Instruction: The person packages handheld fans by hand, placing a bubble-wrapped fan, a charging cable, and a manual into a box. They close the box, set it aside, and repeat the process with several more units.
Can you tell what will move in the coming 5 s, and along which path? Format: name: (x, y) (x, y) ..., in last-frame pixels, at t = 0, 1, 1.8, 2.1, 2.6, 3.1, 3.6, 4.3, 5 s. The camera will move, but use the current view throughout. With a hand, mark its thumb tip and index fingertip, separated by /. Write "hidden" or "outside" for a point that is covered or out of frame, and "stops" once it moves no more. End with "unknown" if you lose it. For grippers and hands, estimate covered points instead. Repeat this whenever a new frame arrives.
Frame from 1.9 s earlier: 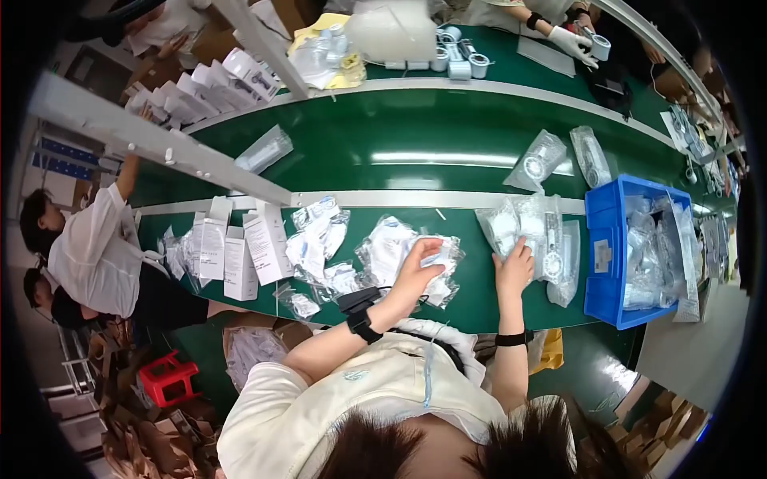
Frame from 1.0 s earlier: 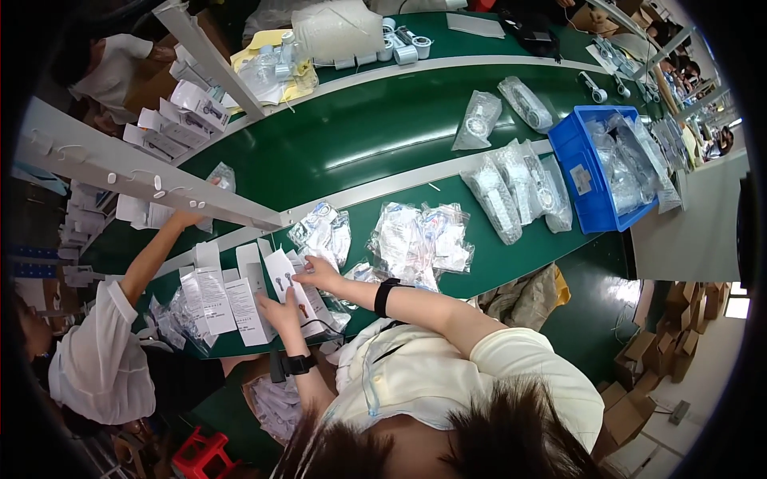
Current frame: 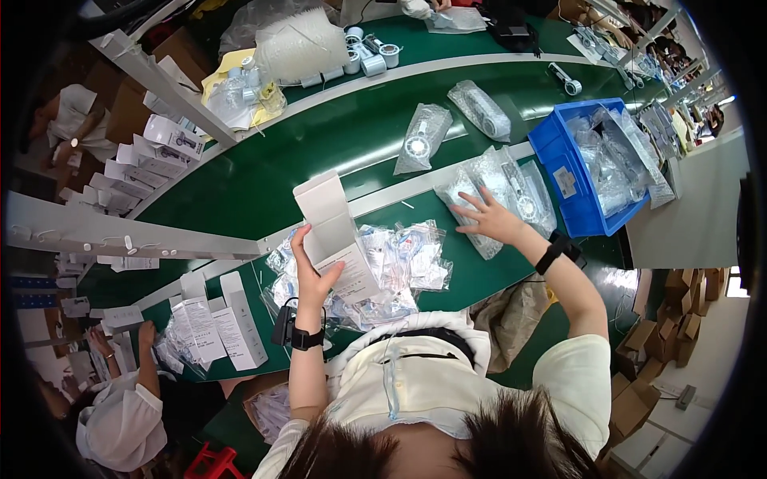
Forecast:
white fan box: (338, 245) (301, 233) (279, 249) (269, 240) (227, 176) (204, 200) stops
white fan box: (240, 329) (240, 329) (240, 329) (240, 329) (240, 329) (236, 327) (347, 263) (382, 239) (394, 252)
bubble-wrapped fan: (470, 213) (330, 224) (321, 230) hidden hidden hidden hidden hidden hidden
bubble-wrapped fan: (500, 186) (500, 186) (500, 186) (500, 186) (500, 186) (500, 186) (500, 186) (506, 196) (400, 200)
bagged cable and manual: hidden hidden (334, 240) (306, 245) (229, 177) hidden hidden hidden hidden
left hand: (347, 265)/(300, 226) (334, 252)/(285, 242) (293, 244)/(288, 243) (288, 237)/(283, 237) (214, 193)/(212, 196) (250, 322)/(222, 307) (354, 298)/(312, 260) (377, 248)/(334, 215) (423, 257)/(378, 239)
right hand: (475, 219)/(458, 218) (369, 230)/(365, 207) (355, 217)/(346, 210) (312, 248)/(299, 248) (496, 193)/(493, 187) (416, 218)/(410, 214) (350, 279)/(366, 227) (513, 213)/(503, 216) (399, 200)/(425, 154)

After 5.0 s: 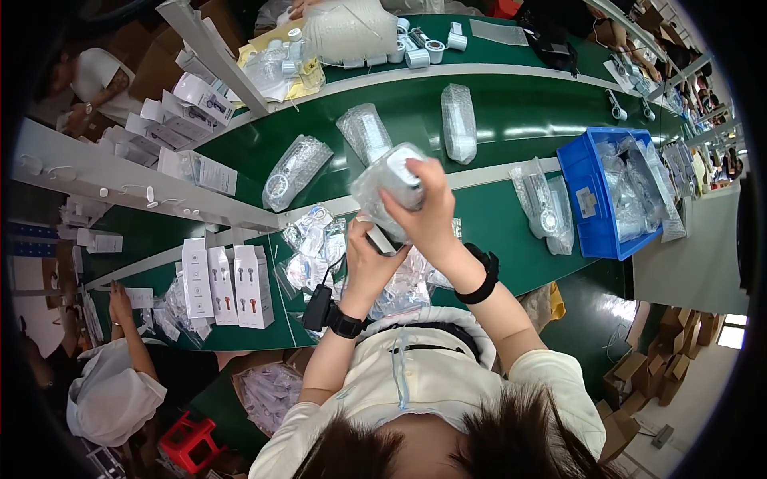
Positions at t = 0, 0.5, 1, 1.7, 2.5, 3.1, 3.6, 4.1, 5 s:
white fan box: (381, 237) (375, 230) (352, 219) (337, 233) (308, 209) (301, 219) (304, 205) (431, 92) (300, 151)
white fan box: (252, 287) (252, 287) (252, 287) (252, 287) (252, 287) (252, 287) (245, 272) (311, 249) (339, 222)
bubble-wrapped fan: (389, 189) (401, 191) (358, 221) (347, 230) (323, 214) (320, 210) (317, 207) (434, 83) (306, 147)
bubble-wrapped fan: (537, 200) (537, 200) (537, 200) (537, 200) (537, 200) (537, 200) (537, 200) (537, 200) (366, 181)
bagged cable and manual: hidden hidden (435, 241) (396, 238) (334, 254) (323, 231) hidden hidden hidden
left hand: (411, 246)/(368, 222) (406, 237)/(362, 222) (365, 241)/(346, 219) (339, 236)/(335, 224) (318, 221)/(316, 216) (312, 217)/(315, 209) (260, 266)/(231, 242) (323, 290)/(283, 252) (372, 240)/(332, 229)
right hand: (389, 189)/(418, 148) (410, 193)/(425, 163) (442, 247)/(439, 226) (412, 215)/(399, 210) (356, 246)/(336, 223) (335, 237)/(324, 227) (342, 241)/(342, 219) (424, 111)/(445, 86) (371, 188)/(411, 165)

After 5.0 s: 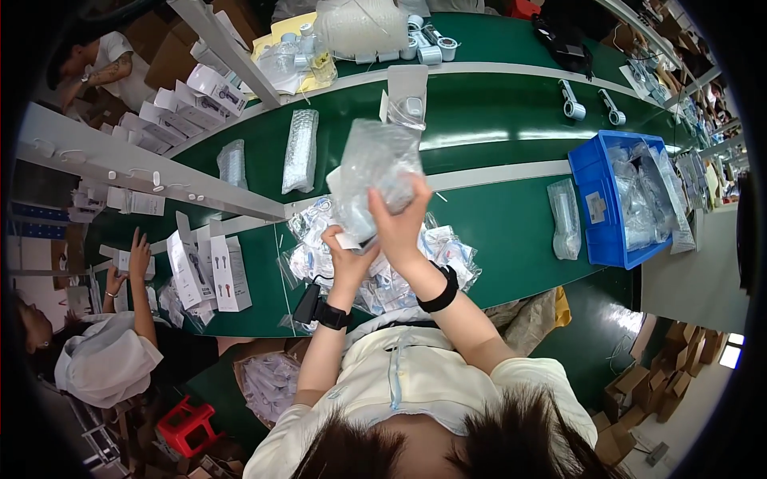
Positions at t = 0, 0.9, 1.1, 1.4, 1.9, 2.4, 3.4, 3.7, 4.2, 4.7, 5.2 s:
white fan box: (348, 222) (352, 238) (358, 220) (331, 233) (329, 239) (330, 243) (328, 237) (319, 234) (305, 214) (247, 159) (247, 159)
white fan box: (229, 273) (229, 273) (229, 273) (229, 273) (229, 273) (229, 273) (229, 273) (229, 273) (229, 273) (244, 273) (351, 237)
bubble-wrapped fan: (375, 177) (357, 192) (364, 219) (341, 238) (342, 241) (346, 240) hidden hidden hidden hidden hidden
bubble-wrapped fan: (564, 219) (564, 219) (564, 219) (564, 219) (564, 219) (564, 219) (564, 219) (564, 219) (564, 219) (564, 219) (545, 217)
bagged cable and manual: hidden hidden hidden (396, 227) (407, 235) (408, 223) (345, 241) (339, 243) (341, 220) (318, 124) (318, 124)
left hand: (380, 243)/(340, 229) (387, 246)/(349, 231) (383, 248)/(347, 231) (352, 254)/(325, 234) (350, 259)/(337, 245) (347, 243)/(335, 241) (344, 233)/(339, 228) (343, 232)/(339, 228) (283, 233)/(273, 228) (249, 282)/(215, 253) (361, 276)/(325, 234)
right hand: (381, 187)/(421, 165) (375, 186)/(384, 165) (373, 227)/(371, 209) (403, 212)/(405, 198) (411, 229)/(413, 216) (417, 215)/(409, 199) (367, 255)/(356, 249) (364, 255)/(351, 241) (356, 246)/(369, 168) (402, 146)/(435, 107) (548, 209)/(552, 191)

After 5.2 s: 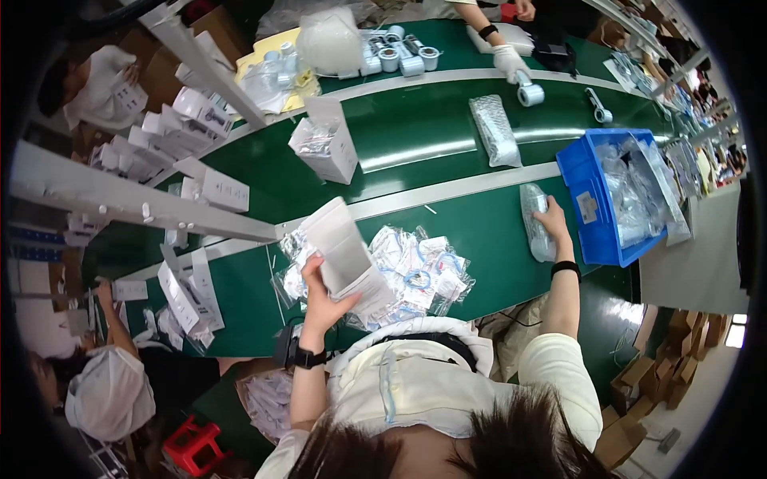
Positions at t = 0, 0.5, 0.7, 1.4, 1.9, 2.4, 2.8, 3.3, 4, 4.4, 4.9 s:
white fan box: (344, 257) (344, 234) (345, 262) (329, 250) (332, 244) (346, 226) (344, 220) (295, 161) (427, 136) stops
bubble-wrapped fan: (538, 223) (366, 202) (348, 221) (327, 257) hidden hidden hidden hidden hidden hidden hidden
bubble-wrapped fan: hidden hidden hidden hidden hidden hidden hidden hidden (618, 235) (639, 216) (553, 209)
bagged cable and manual: hidden hidden hidden (395, 248) (328, 276) (346, 239) (345, 223) (291, 160) hidden hidden hidden
left hand: (357, 296)/(318, 256) (369, 272)/(333, 248) (365, 264)/(327, 248) (334, 267)/(320, 257) (324, 254)/(319, 249) (335, 237)/(329, 236) (329, 222)/(325, 221) (270, 157)/(266, 159) (550, 47)/(545, 28) (601, 180)/(599, 178) (539, 204)/(522, 195)
right hand: (541, 215)/(544, 196) (383, 193)/(417, 167) (351, 222)/(365, 185) (407, 245)/(402, 229) (352, 272)/(340, 261) (354, 283)/(348, 259) (355, 252)/(348, 230) (455, 257)/(457, 245) (622, 222)/(639, 219) (625, 211)/(642, 188) (593, 194)/(608, 201)

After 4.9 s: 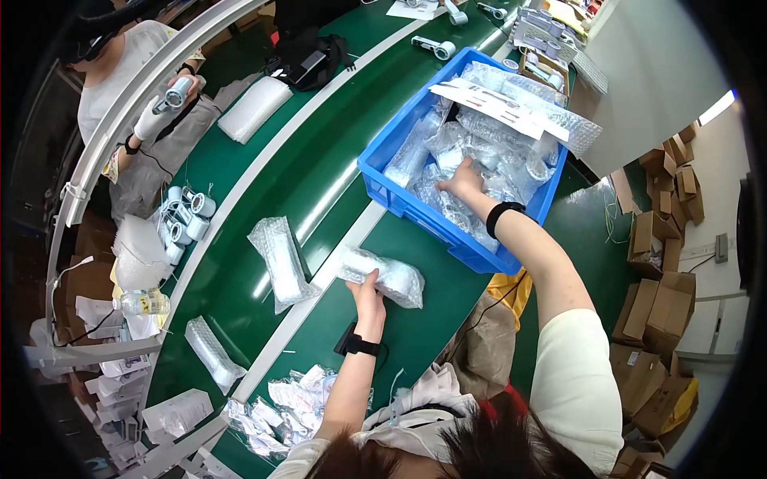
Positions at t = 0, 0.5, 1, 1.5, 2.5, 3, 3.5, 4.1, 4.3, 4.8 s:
white fan box: outside outside outside outside outside outside outside (220, 478) (240, 465) (248, 430)
bubble-wrapped fan: hidden hidden (374, 156) (322, 303) (322, 305) (321, 311) stops
bubble-wrapped fan: hidden hidden (435, 251) (364, 345) (373, 342) (368, 323) (356, 351) stops
bubble-wrapped fan: (413, 146) (413, 146) (413, 146) (413, 146) (411, 152) (421, 151) (410, 229) (399, 270) stops
left hand: (373, 270)/(359, 264) (377, 271)/(351, 264) (332, 283)/(339, 273) (314, 319)/(307, 311) (337, 318)/(315, 316) (382, 325)/(354, 315) (315, 407)/(298, 394) outside outside (280, 462)/(230, 421)
right hand: (443, 183)/(469, 170) (430, 201)/(464, 161) (416, 235)/(428, 140) (439, 226)/(452, 198) (418, 164)/(402, 152) (449, 154)/(440, 130) (412, 237)/(419, 210) (274, 461)/(257, 445) (252, 473)/(244, 445) (294, 414)/(279, 388)

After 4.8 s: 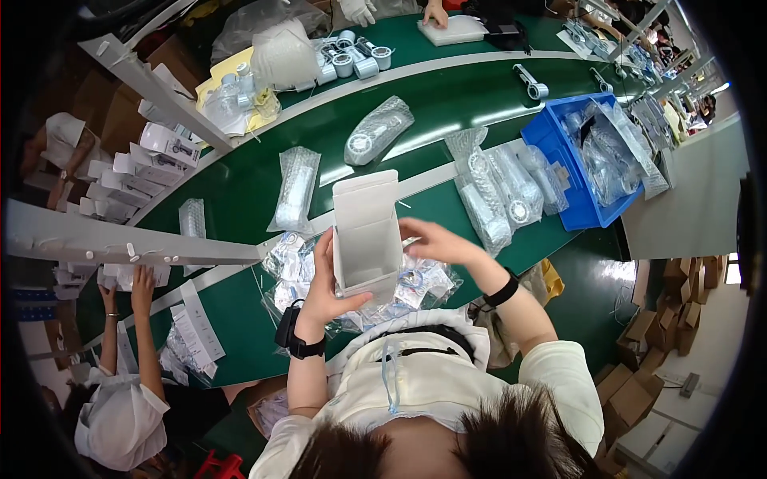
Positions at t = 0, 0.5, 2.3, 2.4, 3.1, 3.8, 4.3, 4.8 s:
white fan box: (366, 239) (352, 239) (333, 253) (336, 255) (332, 249) (328, 250) (322, 249) (335, 212)
bubble-wrapped fan: (485, 219) (481, 212) (336, 263) (339, 266) hidden hidden (325, 259) (332, 223)
bagged cable and manual: hidden hidden (416, 250) (414, 248) (335, 264) (333, 264) (328, 257) (347, 221)
left hand: (370, 299)/(330, 229) (361, 275)/(331, 235) (329, 268)/(322, 266) (326, 266)/(320, 266) (320, 262)/(316, 259) (321, 268)/(314, 259) (312, 263)/(307, 257) (222, 296)/(192, 300)
right hand: (407, 252)/(398, 223) (466, 210)/(469, 188) (424, 249)/(426, 242) (423, 250)/(426, 244) (344, 264)/(336, 261) (359, 278)/(344, 273) (346, 282)/(338, 268) (338, 247)/(340, 182)

